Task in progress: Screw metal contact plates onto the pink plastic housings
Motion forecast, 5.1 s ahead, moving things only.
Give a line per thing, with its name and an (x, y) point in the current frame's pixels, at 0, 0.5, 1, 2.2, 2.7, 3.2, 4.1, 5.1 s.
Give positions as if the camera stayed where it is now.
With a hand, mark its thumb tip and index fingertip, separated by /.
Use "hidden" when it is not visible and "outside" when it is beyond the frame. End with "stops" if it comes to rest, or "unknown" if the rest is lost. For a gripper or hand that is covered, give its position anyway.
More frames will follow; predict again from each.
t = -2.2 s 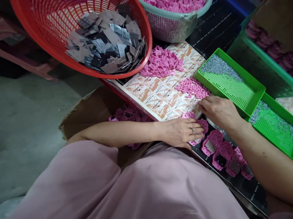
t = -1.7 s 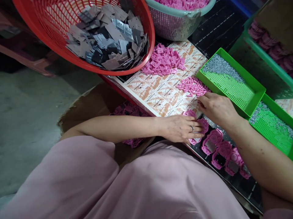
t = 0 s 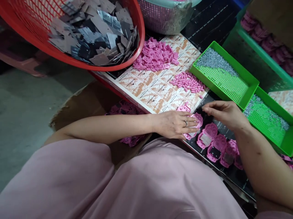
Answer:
left hand: (188, 140)/(198, 131) (187, 139)/(198, 131) (188, 139)/(198, 130) (186, 139)/(196, 131) (186, 139)/(196, 131) (191, 144)/(201, 135) (204, 147)/(213, 141) (205, 151)/(210, 143)
right hand: (202, 108)/(202, 108) (193, 111)/(199, 110) (200, 95)/(200, 94) (195, 110)/(196, 112) (192, 111)/(197, 106) (223, 116)/(221, 110) (205, 118)/(210, 116) (195, 91)/(195, 93)

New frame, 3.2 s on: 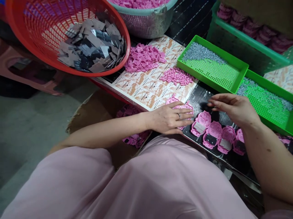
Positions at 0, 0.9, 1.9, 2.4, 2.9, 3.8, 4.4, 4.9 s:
left hand: (184, 133)/(194, 124) (199, 136)/(207, 129) (200, 139)/(205, 131) (207, 138)/(212, 136) (223, 160)/(240, 150) (206, 144)/(216, 134) (209, 142)/(216, 134) (209, 141)/(217, 134)
right hand: (211, 102)/(210, 98) (198, 108)/(203, 106) (184, 84)/(185, 86) (193, 87)/(189, 83) (247, 123)/(247, 119) (235, 123)/(235, 123) (211, 113)/(212, 115) (211, 113)/(216, 111)

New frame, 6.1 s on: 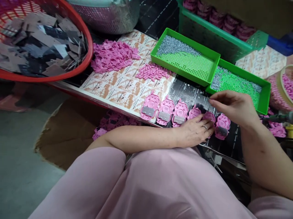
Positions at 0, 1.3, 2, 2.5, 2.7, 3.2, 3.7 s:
left hand: (208, 137)/(214, 128) (206, 134)/(212, 131) (215, 144)/(224, 133) (213, 141)/(221, 138) stops
right hand: (209, 101)/(210, 99) (169, 79)/(170, 80) (218, 102)/(216, 100) (223, 116)/(222, 116) (218, 115)/(218, 116) (220, 116)/(222, 115) (247, 129)/(252, 122)

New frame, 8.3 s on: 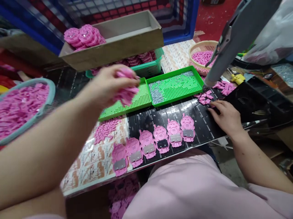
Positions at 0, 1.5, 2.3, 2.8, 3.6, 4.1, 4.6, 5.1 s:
small pink plastic clip: hidden (213, 124) (206, 123) (205, 125) (185, 119) (184, 121) (186, 119) hidden
small pink plastic clip: hidden hidden hidden hidden hidden hidden (192, 115) (168, 127)
right hand: (210, 108)/(210, 103) (209, 127)/(212, 120) (209, 127)/(207, 123) (212, 129)/(203, 126) (187, 122)/(185, 120) (187, 124)/(185, 121) (194, 115)/(192, 112) (174, 126)/(173, 124)

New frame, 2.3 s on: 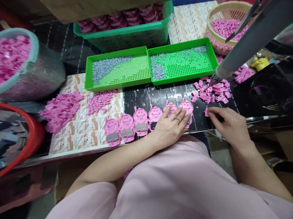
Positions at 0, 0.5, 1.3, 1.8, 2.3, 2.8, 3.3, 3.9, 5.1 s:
small pink plastic clip: (207, 112) (206, 113) (186, 104) (184, 105) (187, 105) hidden hidden hidden hidden
small pink plastic clip: hidden hidden hidden hidden (194, 101) (165, 109) (164, 109) (167, 109) (164, 109)
left hand: (188, 126)/(191, 115) (186, 127)/(189, 116) (187, 126)/(189, 116) (187, 126)/(189, 115) (187, 126)/(190, 116) (171, 131)/(173, 119) stops
right hand: (211, 116)/(209, 111) (213, 119)/(204, 114) (188, 106)/(185, 104) (187, 109)/(185, 106) (196, 101)/(195, 97) (172, 109)/(171, 106) (171, 111)/(168, 107) (177, 107)/(173, 102) (170, 111)/(169, 108)

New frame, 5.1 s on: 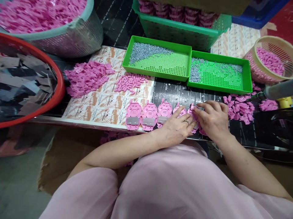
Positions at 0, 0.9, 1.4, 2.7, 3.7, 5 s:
small pink plastic clip: hidden (224, 102) (185, 116) (177, 111) (177, 116) hidden
small pink plastic clip: hidden hidden hidden hidden (113, 72) (165, 106)
left hand: (195, 130)/(196, 122) (196, 129)/(198, 121) (188, 117)/(184, 126) (177, 131)/(182, 124) (110, 98)/(99, 82) (165, 130)/(170, 121)
right hand: (196, 113)/(195, 110) (222, 104)/(221, 100) (189, 120)/(187, 113) (182, 117)/(181, 110) (114, 73)/(119, 74) (170, 108)/(167, 106)

